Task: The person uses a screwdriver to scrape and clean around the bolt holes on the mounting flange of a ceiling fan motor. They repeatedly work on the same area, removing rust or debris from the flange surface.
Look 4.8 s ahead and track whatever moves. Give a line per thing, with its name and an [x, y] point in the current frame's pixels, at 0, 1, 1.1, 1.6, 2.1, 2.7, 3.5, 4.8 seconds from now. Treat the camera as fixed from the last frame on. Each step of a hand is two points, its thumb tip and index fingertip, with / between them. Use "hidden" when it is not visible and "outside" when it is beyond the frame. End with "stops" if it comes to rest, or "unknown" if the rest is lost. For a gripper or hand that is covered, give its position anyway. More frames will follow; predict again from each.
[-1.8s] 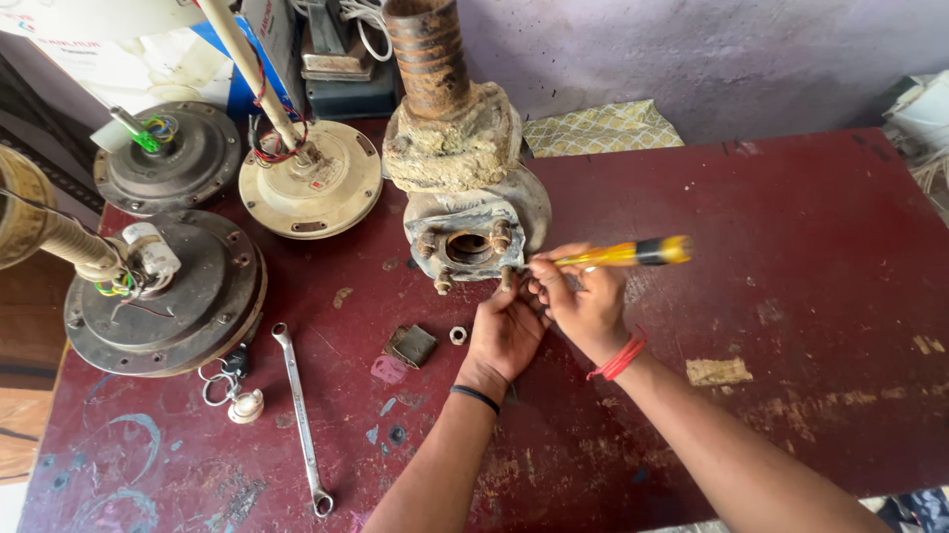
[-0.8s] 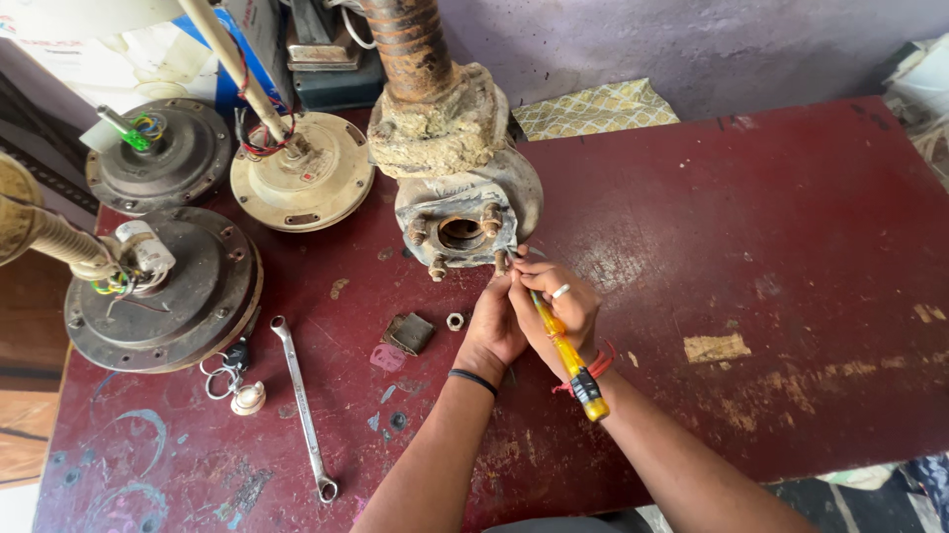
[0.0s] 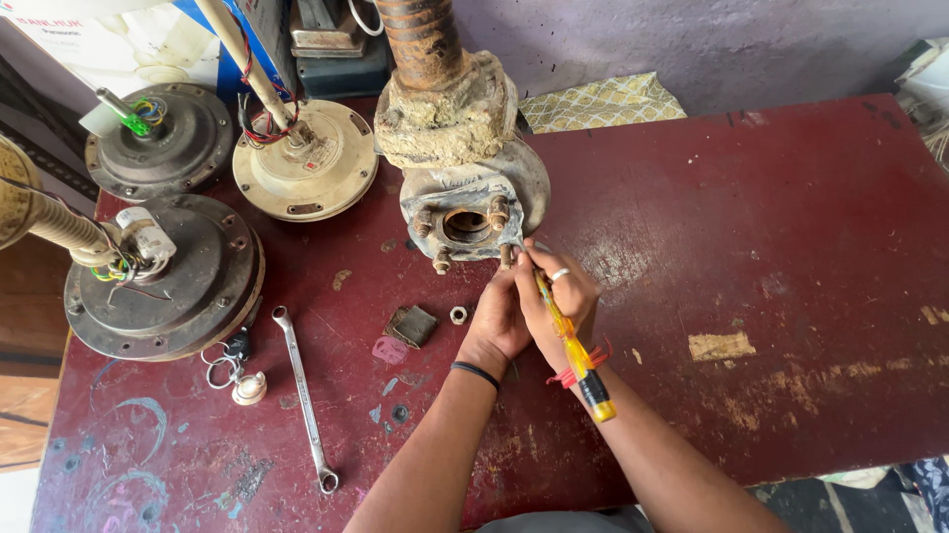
left hand: [526, 263]/[532, 248] [520, 261]/[530, 244] [523, 261]/[532, 244] [522, 260]/[533, 243] [518, 257]/[532, 244] [519, 259]/[532, 242] [521, 261]/[532, 241] [458, 271]/[473, 274]

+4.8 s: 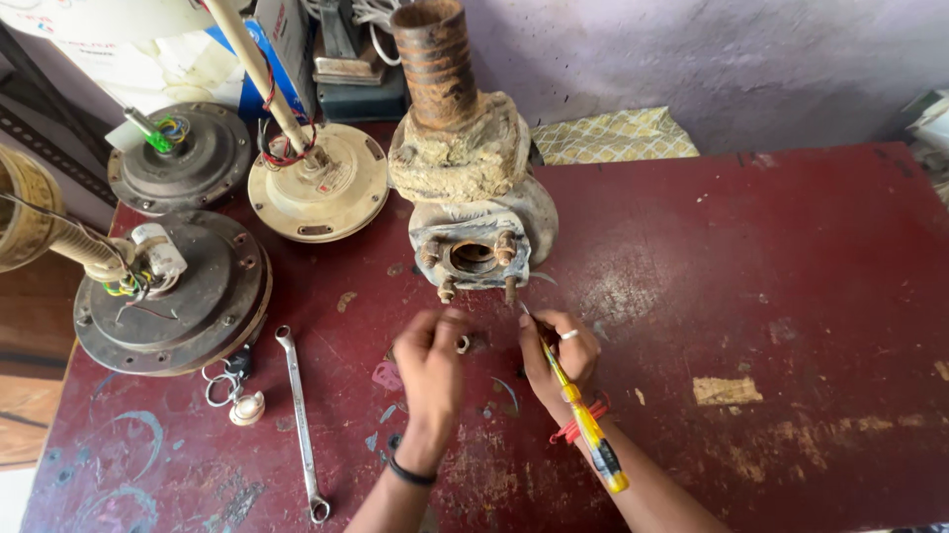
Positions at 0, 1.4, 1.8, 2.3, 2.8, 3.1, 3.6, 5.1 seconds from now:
yellow screwdriver with black tape: [580, 410] [557, 378] [573, 354] [569, 349] [564, 358] [565, 358] [566, 359] [571, 340]
left hand: [450, 319]/[466, 322] [419, 282]/[420, 289] [419, 284]/[414, 291] [400, 300]/[379, 302] [457, 329]/[469, 313] [450, 326]/[461, 303] [449, 317]/[462, 311] [467, 312]/[461, 300]
right hand: [529, 318]/[536, 319] [492, 312]/[499, 318] [493, 313]/[493, 323] [490, 313]/[492, 327] [488, 317]/[484, 318] [487, 317]/[486, 317] [491, 319]/[492, 324] [499, 313]/[499, 323]

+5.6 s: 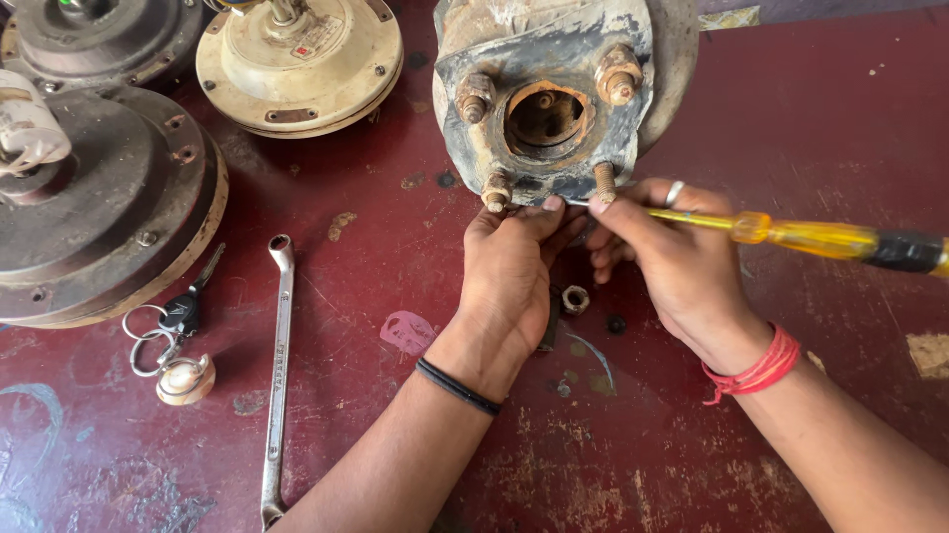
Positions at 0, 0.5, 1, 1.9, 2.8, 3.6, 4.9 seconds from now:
yellow screwdriver with black tape: [765, 231] [776, 233] [763, 239] [752, 241] [756, 246] [745, 247] [798, 251]
left hand: [554, 200]/[546, 187] [549, 204]/[552, 184] [553, 198]/[563, 190] [551, 197]/[560, 193] [548, 197]/[557, 190] [544, 200]/[548, 192] [565, 188]/[569, 180]
right hand: [608, 204]/[604, 214] [612, 199]/[604, 209] [600, 203]/[594, 212] [594, 204]/[589, 209] [602, 199]/[597, 212] [594, 207]/[592, 221] [636, 187]/[637, 203]

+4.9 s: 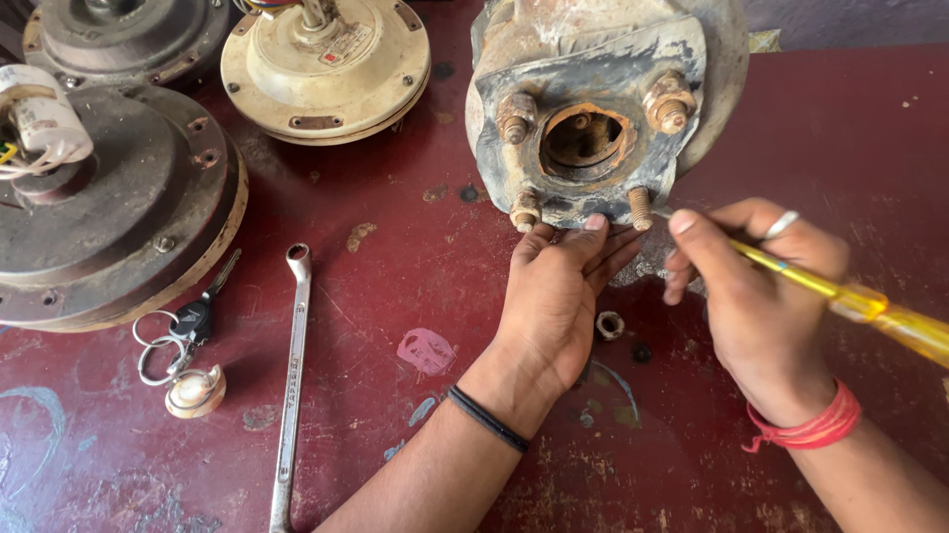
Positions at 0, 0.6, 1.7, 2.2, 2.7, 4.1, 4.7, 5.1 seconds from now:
yellow screwdriver with black tape: [853, 302] [840, 312] [853, 300] [859, 293] [856, 282] [866, 277] [863, 272] [873, 272]

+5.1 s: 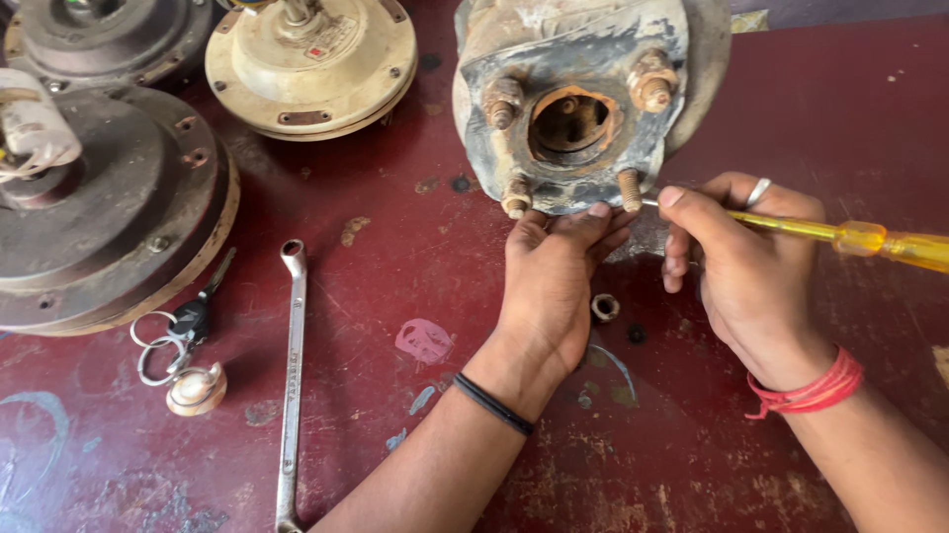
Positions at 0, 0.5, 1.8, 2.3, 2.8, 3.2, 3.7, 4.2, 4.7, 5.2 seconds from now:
yellow screwdriver with black tape: [856, 238] [852, 241] [847, 247] [841, 244] [860, 240] [841, 244] [857, 243] [866, 254] [804, 310] [739, 365]
right hand: [668, 193]/[671, 214] [665, 199]/[665, 221] [664, 201]/[668, 229] [661, 199]/[666, 225] [666, 197]/[670, 220] [659, 200]/[662, 225] [659, 199]/[660, 222] [666, 195]/[667, 223] [644, 219]/[654, 232] [631, 224]/[654, 234]

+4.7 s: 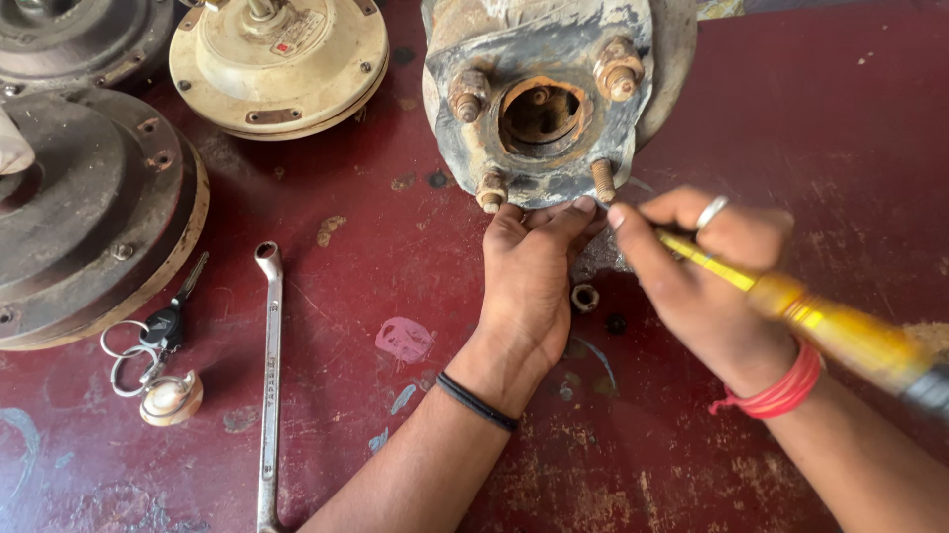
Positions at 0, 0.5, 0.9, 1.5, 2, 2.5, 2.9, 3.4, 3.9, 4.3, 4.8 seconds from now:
yellow screwdriver with black tape: [781, 298] [719, 354] [753, 331] [760, 327] [786, 305] [805, 288] [801, 295] [779, 273] [822, 251] [804, 253] [816, 236]
right hand: [621, 211]/[632, 224] [610, 217]/[633, 226] [620, 205]/[640, 227] [622, 203]/[634, 219] [641, 197]/[649, 219] [643, 193]/[652, 216] [643, 193]/[653, 218] [625, 207]/[630, 221] [636, 198]/[632, 214] [628, 199]/[626, 223] [633, 194]/[632, 216]

